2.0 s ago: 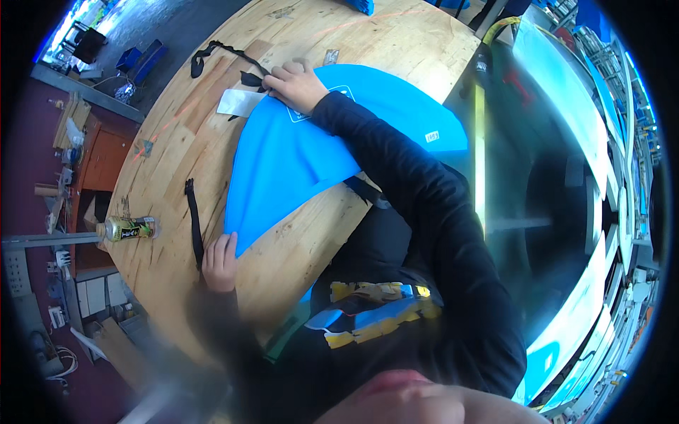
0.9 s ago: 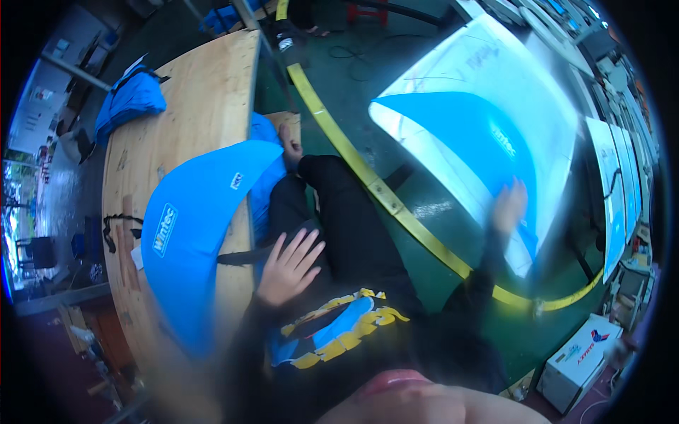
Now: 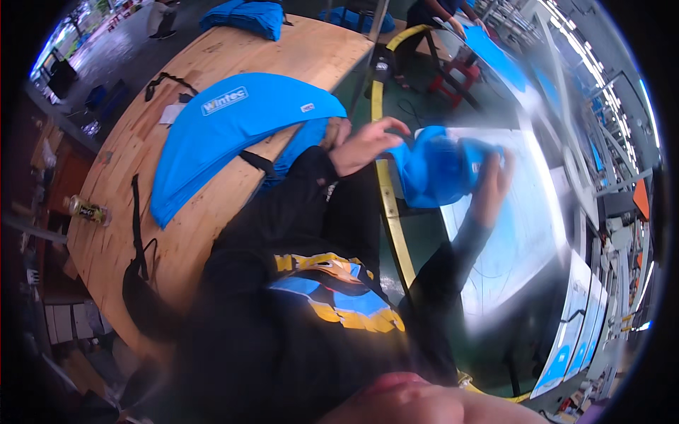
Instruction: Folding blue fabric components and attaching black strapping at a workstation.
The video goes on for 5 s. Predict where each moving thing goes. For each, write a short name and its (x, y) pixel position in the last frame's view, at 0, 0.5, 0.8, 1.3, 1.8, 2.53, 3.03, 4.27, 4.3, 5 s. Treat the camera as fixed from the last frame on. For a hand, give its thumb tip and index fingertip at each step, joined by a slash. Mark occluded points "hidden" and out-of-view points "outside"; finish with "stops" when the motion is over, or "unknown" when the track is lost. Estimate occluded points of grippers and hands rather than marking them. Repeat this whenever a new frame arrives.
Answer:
blue Wintec fabric panel: (440, 167) (217, 96) (203, 77) (211, 83) (233, 117) (235, 110) (227, 112) stops
black strap with paper tag: (182, 87) (182, 87) (182, 87) (182, 87) (182, 87) (182, 87) (186, 87) (227, 68) (227, 66) (211, 95)
left hand: (399, 141)/(404, 134) (122, 118)/(124, 105) (105, 124)/(106, 116) (122, 157)/(126, 149) (155, 202)/(156, 197) (217, 130)/(216, 115) (200, 97)/(190, 99) (230, 23)/(255, 17) (226, 15)/(249, 15) (90, 75)/(72, 65)
right hand: (494, 152)/(492, 149) (302, 10)/(299, 16) outside/(273, 3) (300, 39)/(301, 45) (328, 97)/(334, 94) (263, 147)/(261, 131) (317, 173)/(305, 177) (225, 80)/(228, 100) (225, 80)/(229, 99) (241, 103)/(247, 100)

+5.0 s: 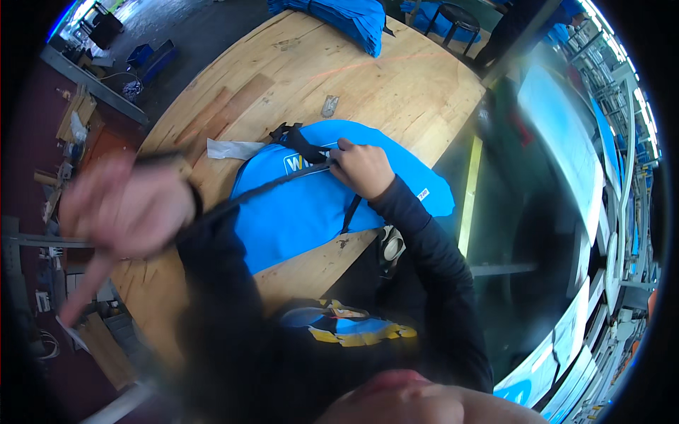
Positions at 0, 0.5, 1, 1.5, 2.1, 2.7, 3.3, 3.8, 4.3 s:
stack of blue fabric panels: (318, 196) (318, 196) (318, 196) (318, 196) (318, 196) (301, 147) (261, 71) (176, 94) (176, 94)
blue Wintec fabric panel: (316, 191) (316, 191) (316, 191) (316, 191) (316, 191) (300, 141) (263, 70) (176, 94) (176, 94)
black strap with paper tag: (297, 175) (274, 179) (305, 203) (307, 182) (325, 193) (225, 129) stops
blue Wintec fabric panel: (516, 394) (516, 394) (516, 394) (516, 394) (516, 394) (516, 394) (516, 394) (516, 394) (492, 318)
left hand: (98, 242)/(56, 245) (67, 290)/(79, 347) (160, 231)/(159, 216) (317, 116)/(320, 114) (272, 113)/(287, 97) (287, 201)/(294, 166) (272, 53)/(285, 41) (543, 209)/(551, 201) (547, 210)/(547, 209)
right hand: (329, 165)/(337, 162) (339, 157)/(330, 145) (331, 160)/(328, 153) (331, 164)/(320, 155) (382, 305)/(375, 297) (381, 151)/(351, 138) (393, 110)/(395, 89) (502, 375)/(509, 378) (493, 384)/(494, 385)

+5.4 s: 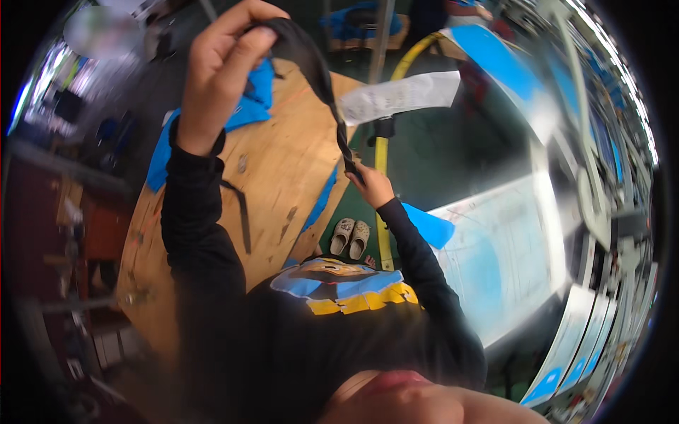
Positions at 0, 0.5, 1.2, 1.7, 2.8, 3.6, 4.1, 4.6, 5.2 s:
black strap with paper tag: (337, 117) (229, 204) (253, 216) (195, 238) stops
blue Wintec fabric panel: (428, 226) (391, 229) (293, 209) (278, 210) (257, 130) (214, 230) (254, 226) (255, 226) (296, 180)
left hand: (262, 41)/(279, 38) (164, 165)/(169, 163) (210, 179)/(215, 167) (249, 187)/(247, 173) (259, 212)/(255, 207) (214, 291)/(208, 283) (269, 287)/(255, 281) (269, 295)/(257, 290) (365, 210)/(372, 201)
right hand: (348, 181)/(353, 165) (320, 239)/(325, 235) (314, 244)/(312, 236) (327, 203)/(315, 197) (219, 48)/(210, 46) (257, 140)/(251, 136) (318, 170)/(314, 159) (332, 159)/(332, 152) (440, 264)/(447, 260)

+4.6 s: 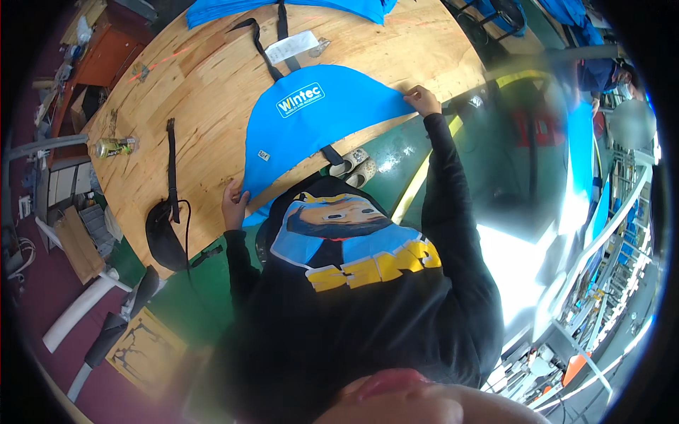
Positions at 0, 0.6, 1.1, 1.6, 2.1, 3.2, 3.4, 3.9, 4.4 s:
blue Wintec fabric panel: (308, 117) (430, 114) (430, 114) (430, 114) (430, 114) hidden hidden hidden hidden
blue Wintec fabric panel: hidden (447, 272) (441, 259) (471, 248) (408, 130) (262, 130) (264, 133) (255, 127) (264, 115)
left hand: (248, 194)/(236, 181) (409, 170)/(421, 168) (432, 189)/(438, 187) (441, 216)/(446, 214) (319, 78)/(327, 74) (208, 207)/(210, 199) (213, 208)/(212, 199) (207, 196)/(198, 189) (267, 137)/(259, 119)
right hand: (404, 97)/(408, 92) (430, 261)/(437, 261) (393, 317)/(393, 321) (472, 260)/(472, 258) (476, 173)/(468, 165) (369, 93)/(363, 94) (366, 101)/(366, 102) (383, 100)/(384, 95) (382, 175)/(383, 171)

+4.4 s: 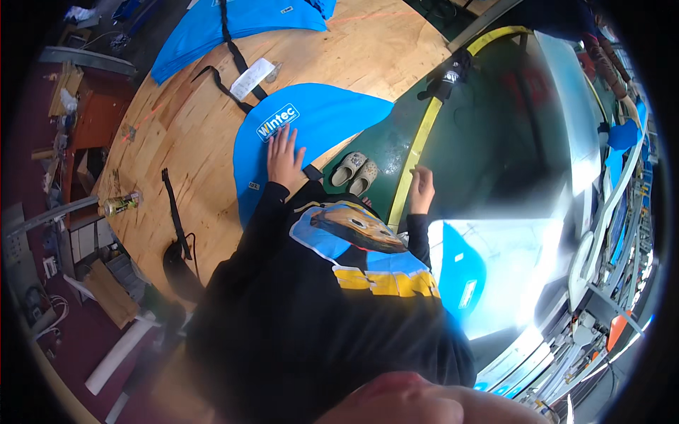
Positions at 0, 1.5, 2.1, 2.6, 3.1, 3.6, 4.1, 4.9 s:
blue Wintec fabric panel: (460, 278) (456, 268) (466, 269) (459, 204) (310, 112) (319, 85) (327, 75) (337, 64)
left hand: (303, 147)/(293, 130) (445, 199)/(456, 195) (449, 228)/(451, 224) (408, 162)/(414, 154) (222, 173)/(217, 155) (267, 169)/(265, 160) (266, 157)/(262, 150) (309, 109)/(292, 90)
right hand: (417, 172)/(417, 167) (417, 316)/(425, 321) (459, 296)/(457, 295) (492, 218)/(486, 208) (417, 33)/(401, 32) (399, 30)/(398, 35) (411, 31)/(413, 31) (368, 58)/(370, 35)

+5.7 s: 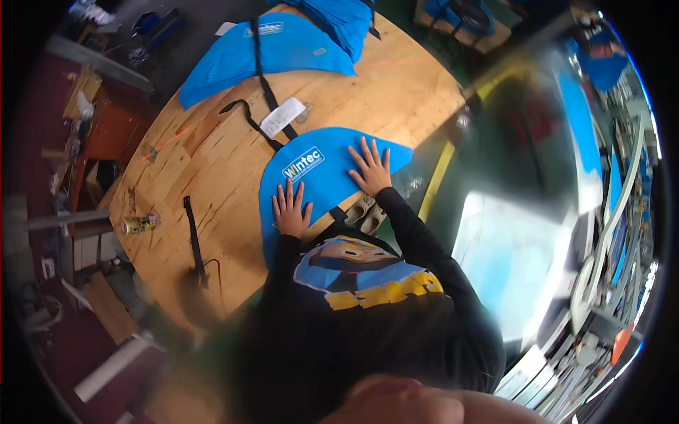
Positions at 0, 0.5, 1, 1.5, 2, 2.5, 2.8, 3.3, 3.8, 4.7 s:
blue Wintec fabric panel: hidden (521, 384) (521, 384) (529, 377) (558, 307) (480, 164) (306, 138) (309, 152) (320, 141) (338, 122)
left hand: (311, 204)/(301, 184) (396, 189)/(407, 168) (451, 285)/(468, 282) (450, 253)/(458, 248) (443, 274)/(448, 272) (297, 199)/(303, 190) (243, 215)/(247, 204) (264, 221)/(263, 215) (272, 214)/(267, 209) (245, 199)/(247, 192)
right hand: (349, 171)/(351, 148) (460, 274)/(479, 272) (432, 369)/(439, 375) (443, 349)/(444, 352) (471, 278)/(471, 278) (432, 169)/(428, 171) (390, 113)/(388, 116) (397, 138)/(399, 132) (406, 132)/(410, 130) (404, 91)/(406, 93)

